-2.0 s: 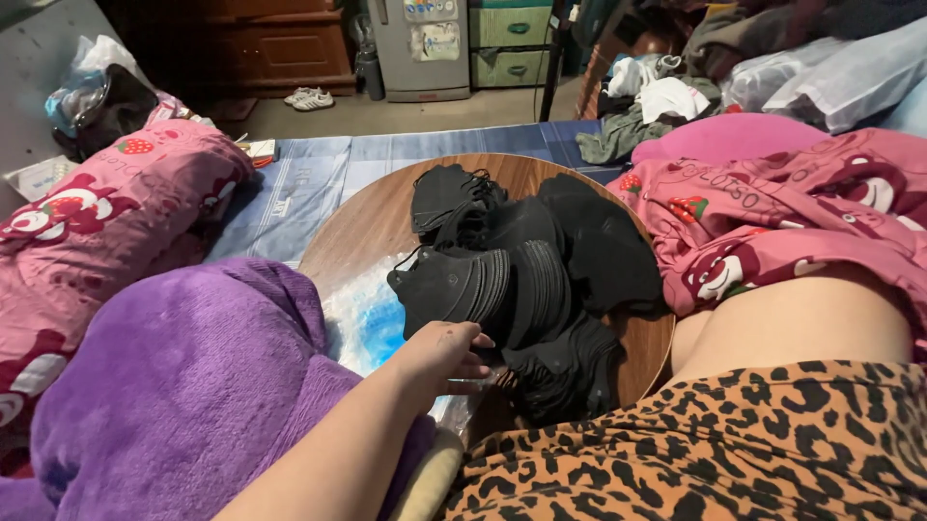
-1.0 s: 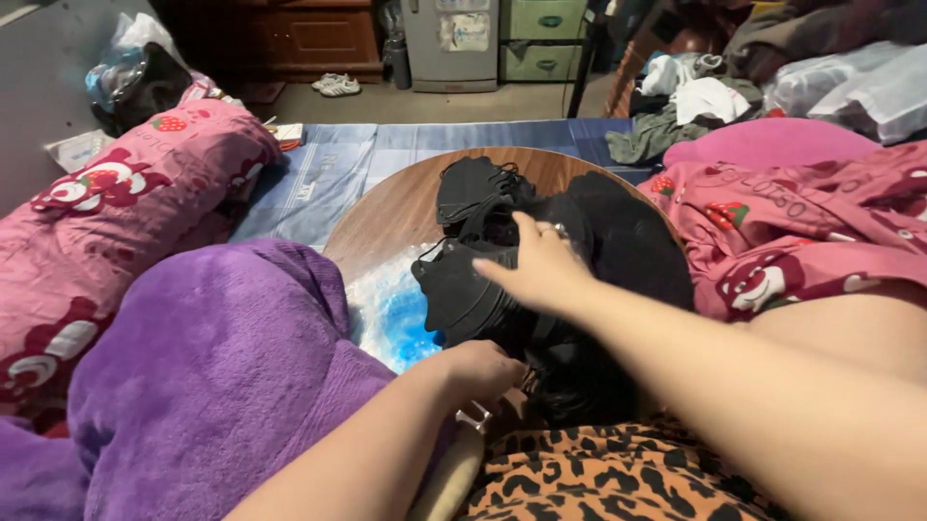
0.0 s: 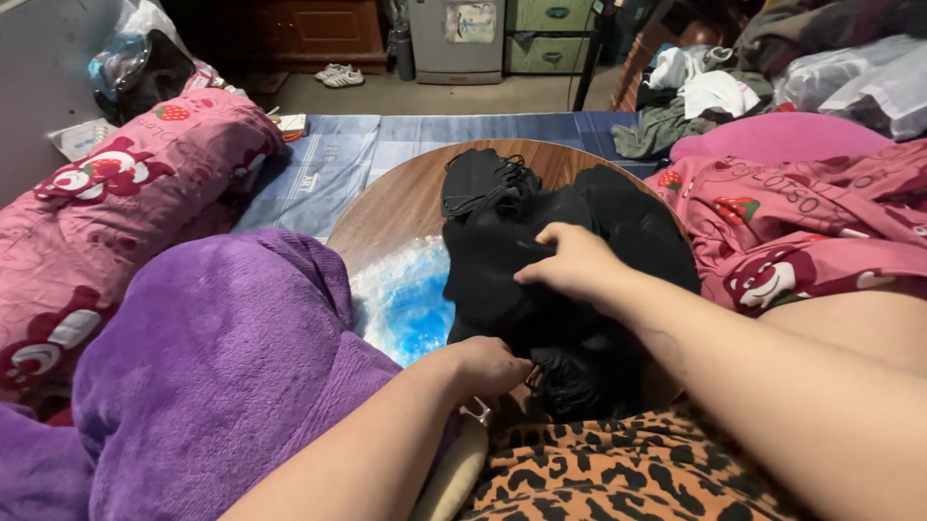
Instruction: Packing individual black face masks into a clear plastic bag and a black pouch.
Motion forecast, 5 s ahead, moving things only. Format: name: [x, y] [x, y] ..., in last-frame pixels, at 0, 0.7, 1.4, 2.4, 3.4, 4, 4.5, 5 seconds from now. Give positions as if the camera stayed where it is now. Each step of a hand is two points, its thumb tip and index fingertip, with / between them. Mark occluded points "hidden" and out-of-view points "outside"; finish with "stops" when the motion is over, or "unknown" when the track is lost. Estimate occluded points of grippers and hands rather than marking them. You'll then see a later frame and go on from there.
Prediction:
black face mask: [504, 275] [579, 288] [632, 276] [542, 313] [499, 284] [501, 286] [505, 287] [533, 312]
black face mask: hidden hidden hidden hidden [599, 291] [615, 269] [591, 271] [547, 294]
left hand: [530, 366]/[510, 376] [531, 363]/[508, 380] [517, 338]/[507, 349] [540, 272]/[551, 298] [467, 252]/[475, 273] [472, 256]/[476, 278] [497, 250]/[497, 276] [517, 233]/[544, 281]
right hand: [516, 280]/[535, 249] [586, 311]/[604, 317] [655, 249]/[669, 254] [555, 271]/[555, 271] [587, 311]/[615, 256] [624, 250]/[649, 245] [618, 222]/[613, 229] [554, 268]/[556, 247]

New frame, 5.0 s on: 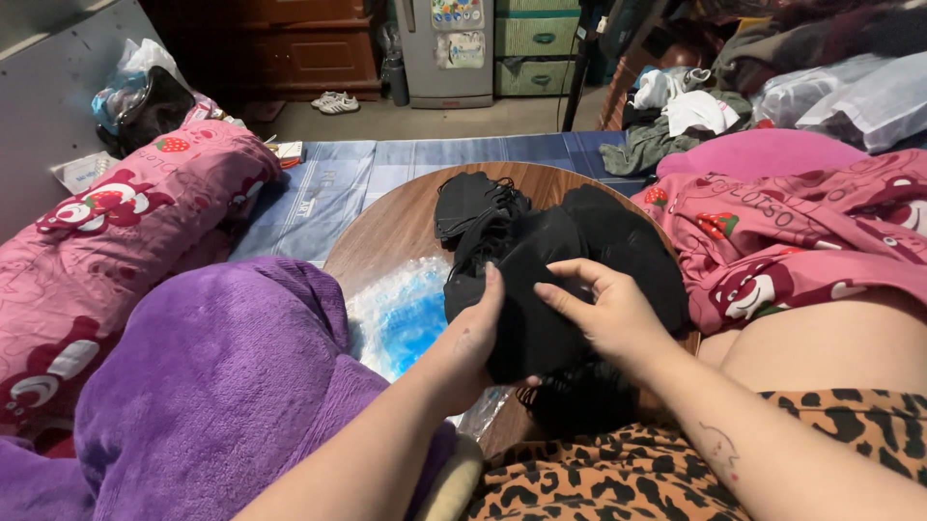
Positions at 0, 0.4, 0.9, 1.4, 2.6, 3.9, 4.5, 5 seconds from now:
black face mask: [521, 330] [529, 329] [532, 330] [534, 332] [500, 306] [490, 301] [500, 309] [522, 325]
black face mask: hidden hidden hidden hidden hidden [582, 310] [561, 288] [539, 311]
left hand: [503, 255]/[532, 299] [534, 290]/[542, 311] [534, 297]/[545, 316] [537, 304]/[546, 318] [482, 277]/[493, 290] [466, 281]/[466, 294] [506, 278]/[512, 305] [473, 250]/[515, 294]
right hand: [542, 286]/[544, 266] [545, 289]/[549, 273] [545, 294]/[549, 277] [544, 296]/[549, 279] [555, 284]/[572, 303] [591, 302]/[615, 289] [581, 260]/[578, 259] [551, 279]/[554, 261]

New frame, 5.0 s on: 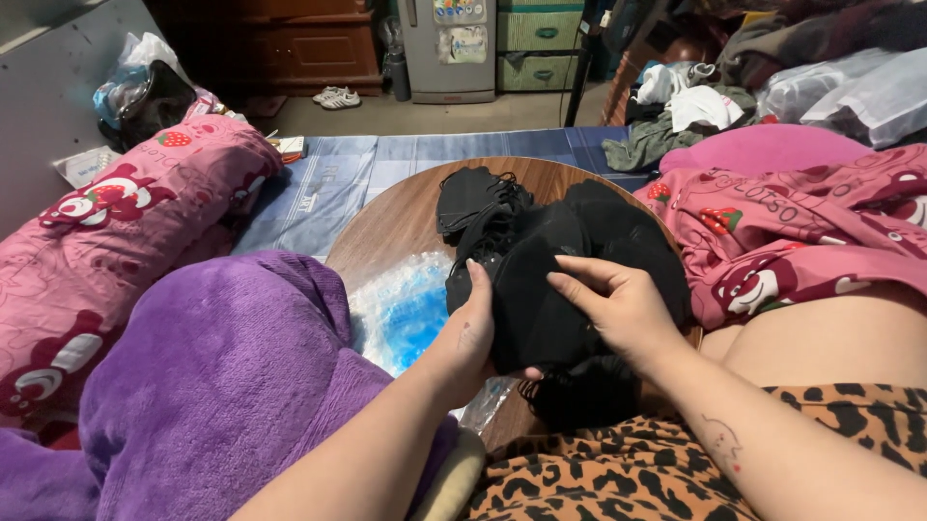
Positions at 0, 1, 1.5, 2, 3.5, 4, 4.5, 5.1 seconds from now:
black face mask: [524, 321] [534, 318] [537, 334] [500, 296] [496, 282] [492, 284] [487, 281] [490, 295]
black face mask: [542, 307] [537, 313] [537, 331] hidden hidden hidden hidden hidden
black face mask: hidden hidden hidden hidden [588, 295] [588, 290] [594, 274] [563, 286]
left hand: [476, 246]/[518, 290] [538, 293]/[536, 315] [540, 306]/[536, 333] [484, 268]/[496, 298] [492, 267]/[495, 303] [462, 251]/[485, 296] [431, 239]/[470, 290] [459, 245]/[503, 303]
right hand: [554, 275]/[556, 257] [548, 276]/[544, 266] [537, 286]/[524, 266] [556, 295]/[558, 273] [595, 285]/[615, 265] [602, 260]/[619, 251] [621, 240]/[637, 237] [590, 247]/[584, 246]

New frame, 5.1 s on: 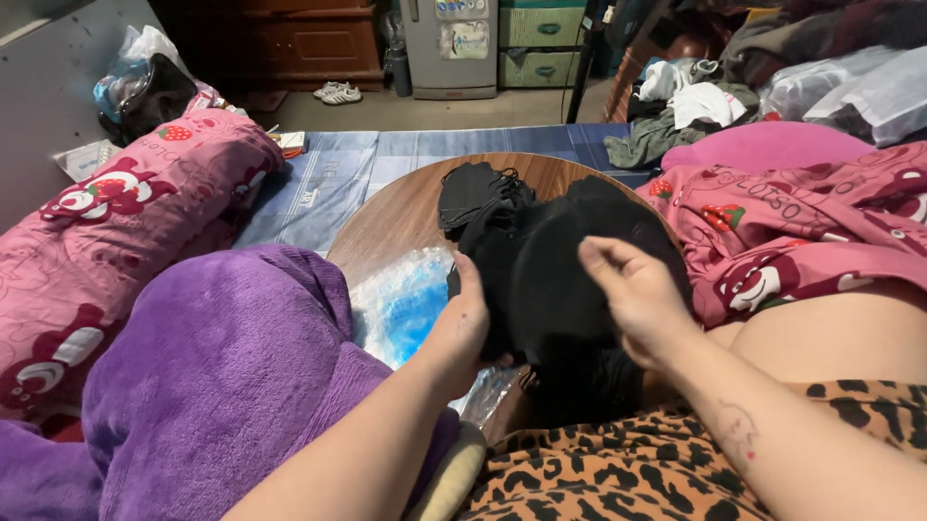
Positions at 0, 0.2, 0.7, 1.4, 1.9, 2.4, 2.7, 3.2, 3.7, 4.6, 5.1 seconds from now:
black face mask: [492, 289] [517, 311] [538, 316] [540, 313] [543, 325] [542, 326] [536, 317] [488, 278] [479, 278] [487, 287] [505, 318]
black face mask: [565, 282] [540, 293] [540, 307] [540, 310] [543, 325] [542, 326] [536, 317] hidden hidden hidden hidden
black face mask: hidden hidden hidden hidden hidden hidden hidden [564, 290] [564, 290] [586, 260] [530, 278]
left hand: [462, 240]/[506, 299] [467, 235]/[517, 297] [534, 264]/[538, 300] [533, 269]/[542, 302] [558, 304]/[549, 325] [541, 299]/[537, 332] [526, 280]/[529, 321] [456, 248]/[473, 280] [447, 250]/[471, 281] [463, 256]/[484, 293] [495, 253]/[514, 291]
right hand: [593, 243]/[587, 242] [561, 263]/[565, 252] [546, 279]/[556, 260] [556, 261]/[547, 263] [540, 274]/[528, 260] [545, 285]/[543, 260] [546, 295]/[550, 265] [557, 297]/[567, 267] [563, 311]/[590, 254] [610, 225]/[615, 232] [550, 265]/[554, 248]

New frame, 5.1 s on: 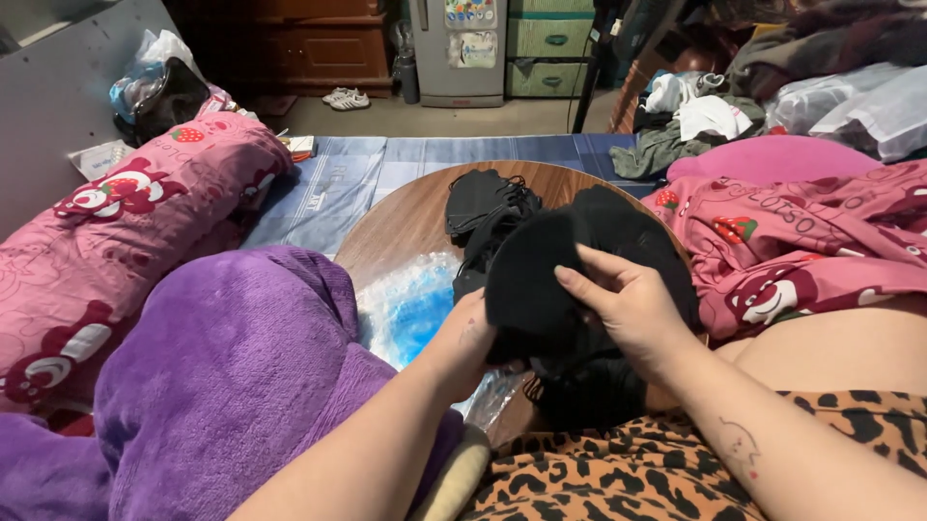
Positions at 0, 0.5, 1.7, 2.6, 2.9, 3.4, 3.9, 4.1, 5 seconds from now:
black face mask: [513, 321] [529, 315] [539, 322] [516, 303] [505, 292] [478, 280] [489, 282] [489, 283] [498, 287]
black face mask: [539, 282] [538, 300] [539, 316] hidden hidden hidden hidden hidden hidden
black face mask: hidden hidden hidden hidden hidden [569, 308] [571, 312] [574, 310] [598, 264]
left hand: [505, 257]/[522, 295] [491, 244]/[522, 291] [552, 307]/[544, 330] [514, 269]/[515, 307] [488, 260]/[498, 294] [452, 252]/[477, 288] [464, 255]/[485, 295] [465, 255]/[487, 295] [478, 260]/[493, 296]
right hand: [558, 270]/[563, 254] [552, 279]/[555, 248] [547, 289]/[553, 244] [554, 321]/[557, 270] [562, 306]/[564, 284] [575, 324]/[591, 271] [589, 306]/[599, 292] [597, 296]/[607, 285] [629, 240]/[642, 231]

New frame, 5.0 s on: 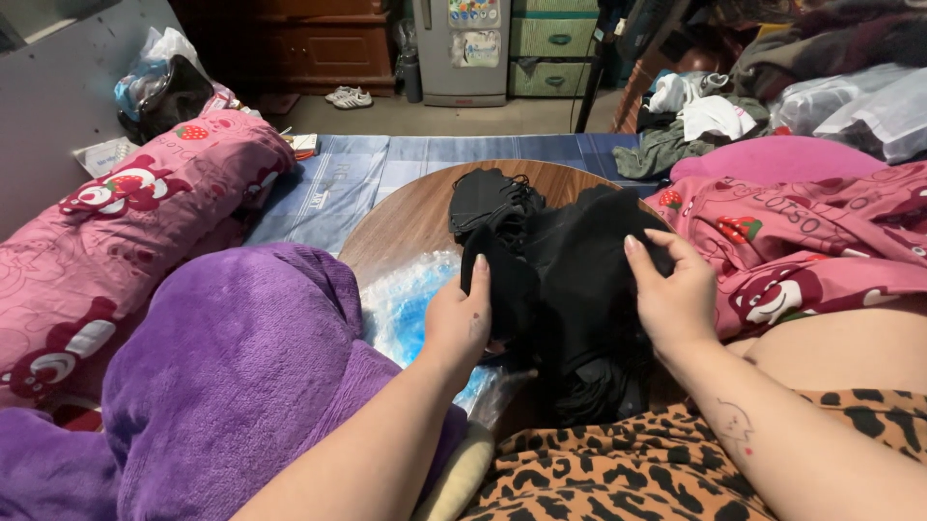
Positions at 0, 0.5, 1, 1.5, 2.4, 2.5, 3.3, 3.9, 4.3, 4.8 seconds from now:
black face mask: [501, 285] [503, 290] [528, 314] [538, 315] [542, 316] [543, 316] [542, 314] [507, 291] [497, 289] [500, 287]
black face mask: [601, 263] [569, 282] [546, 300] [544, 307] [542, 316] [543, 316] [542, 314] hidden hidden hidden
left hand: [482, 258]/[497, 294] [507, 251]/[524, 294] [481, 241]/[526, 289] [512, 244]/[536, 294] [551, 284]/[549, 317] [551, 285]/[547, 317] [551, 290]/[546, 322] [489, 263]/[491, 289] stops
right hand: [632, 240]/[646, 231] [586, 258]/[594, 251] [565, 282]/[570, 270] [564, 285]/[566, 274] [551, 289]/[553, 266] [552, 291]/[553, 264] [551, 293]/[559, 238] [565, 303]/[569, 282] [579, 307]/[591, 258] [586, 303]/[596, 273]

